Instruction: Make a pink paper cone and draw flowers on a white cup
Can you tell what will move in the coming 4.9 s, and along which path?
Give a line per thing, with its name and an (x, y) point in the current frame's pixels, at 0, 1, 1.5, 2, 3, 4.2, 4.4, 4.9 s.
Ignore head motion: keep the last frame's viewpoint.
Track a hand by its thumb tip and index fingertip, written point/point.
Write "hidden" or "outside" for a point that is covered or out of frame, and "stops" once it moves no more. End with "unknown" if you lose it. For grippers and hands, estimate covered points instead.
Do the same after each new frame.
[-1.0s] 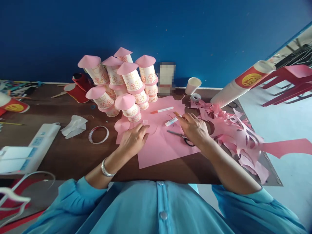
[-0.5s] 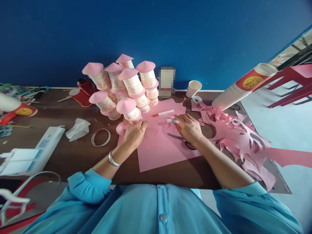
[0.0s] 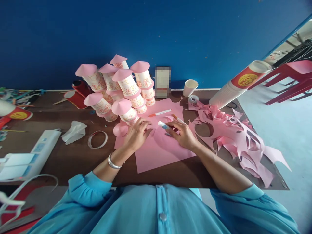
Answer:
glue stick: (164, 126) (160, 131) (181, 108) (185, 108) stops
white paper cup: (190, 87) (190, 87) (190, 87) (190, 87) (190, 87) (197, 80) (181, 101) (158, 134)
left hand: (150, 128)/(150, 125) (157, 131)/(155, 125) (157, 136)/(160, 136) (157, 136)/(159, 136) (157, 135)/(160, 135) (182, 100)/(181, 85) (181, 114)/(174, 93) (161, 140)/(158, 124)
right hand: (166, 129)/(163, 128) (165, 132)/(162, 129) (184, 110)/(182, 108) (179, 118)/(174, 118) (192, 90)/(189, 89) (205, 81)/(202, 86) (190, 104)/(184, 110) (171, 128)/(171, 129)

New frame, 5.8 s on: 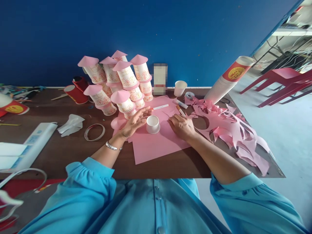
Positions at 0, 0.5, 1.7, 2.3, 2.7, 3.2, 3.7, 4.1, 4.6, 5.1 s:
white marker with red end: (159, 107) (159, 107) (155, 112) (160, 119) (160, 118) (160, 118) (160, 118) (160, 118) (164, 109) (167, 115)
red marker cap: (150, 110) (150, 110) (148, 113) (151, 120) (150, 119) (150, 119) (150, 119) (150, 119) (152, 112) (151, 123)
decorated cup with pink cone roof: (123, 101) (123, 101) (123, 101) (123, 101) (112, 107) (111, 107) (121, 101) (122, 100) stops
left hand: (147, 119)/(151, 108) (148, 118)/(154, 111) (147, 115)/(145, 109) (140, 124)/(143, 122) (118, 116)/(114, 115) (120, 110)/(113, 110) (126, 108)/(118, 105) (128, 108)/(121, 106) (143, 115)/(142, 107) (153, 123)/(153, 122)
right hand: (169, 120)/(170, 123) (169, 121)/(169, 124) (163, 110)/(162, 110) (166, 118)/(163, 118) (166, 118)/(163, 118) (167, 118)/(163, 118) (167, 118)/(163, 118) (167, 118)/(163, 118) (171, 107)/(171, 108) (170, 112)/(165, 114)

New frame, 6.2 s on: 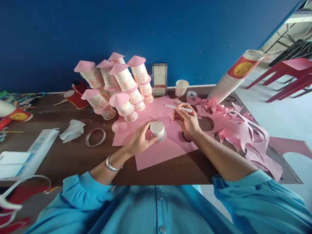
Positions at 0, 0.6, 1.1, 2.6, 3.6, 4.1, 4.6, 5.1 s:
white paper cup: (158, 131) (162, 124) (162, 126) (158, 120) stops
white marker with red end: (181, 109) (170, 115) (172, 115) (179, 141) (179, 141) (178, 142) (182, 141) (184, 139)
left hand: (159, 137)/(158, 122) (160, 127)/(166, 118) (165, 140)/(165, 119) (164, 132)/(162, 119) (164, 133)/(163, 120) (164, 133)/(162, 121) (162, 133)/(162, 119) (158, 133)/(162, 120)
right hand: (178, 106)/(179, 108) (159, 130)/(161, 116) (164, 126)/(165, 113) (168, 136)/(165, 134) (169, 135)/(167, 135) (168, 136)/(166, 136) (170, 135)/(168, 136) (171, 133)/(169, 133)

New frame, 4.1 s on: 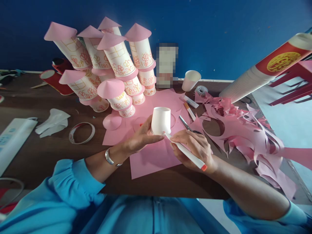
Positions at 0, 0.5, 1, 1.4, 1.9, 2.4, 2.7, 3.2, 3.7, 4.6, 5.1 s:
white marker with red end: (187, 153) (193, 154) (196, 152) (195, 152) (196, 156) (198, 153) (197, 153) (198, 155) (196, 150) (194, 157) (200, 159)
left hand: (167, 138)/(165, 120) (165, 137)/(166, 118) (160, 136)/(165, 120) (161, 138)/(167, 119) (164, 142)/(167, 120) (162, 136)/(169, 125) (163, 137)/(169, 125) (162, 136)/(167, 126) (160, 137)/(168, 124) (164, 142)/(169, 123) (163, 139)/(168, 120)
right hand: (173, 142)/(171, 144) (175, 143)/(174, 144) (177, 141)/(176, 141) (178, 141)/(176, 143) (178, 144)/(175, 146) (179, 142)/(178, 144) (179, 141)/(178, 143) (179, 143)/(178, 146) (178, 142)/(176, 142) (176, 144)/(175, 146) (179, 145)/(179, 147)

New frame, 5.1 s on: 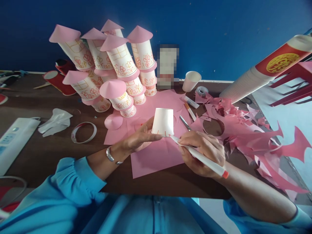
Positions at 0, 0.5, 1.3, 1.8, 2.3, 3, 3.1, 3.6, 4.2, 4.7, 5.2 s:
white marker with red end: (201, 158) (201, 155) (206, 154) (195, 154) (198, 156) (199, 156) (201, 158) (192, 153) (195, 157) (195, 156) (195, 150)
right hand: (180, 144)/(179, 146) (181, 141)/(180, 143) (184, 140)/(184, 139) (179, 145)/(176, 141) (179, 143)/(178, 146) (179, 144)/(178, 148) (181, 144)/(179, 146) (178, 143)/(174, 141) (177, 145)/(175, 147) (177, 145)/(175, 148) (179, 140)/(176, 138)

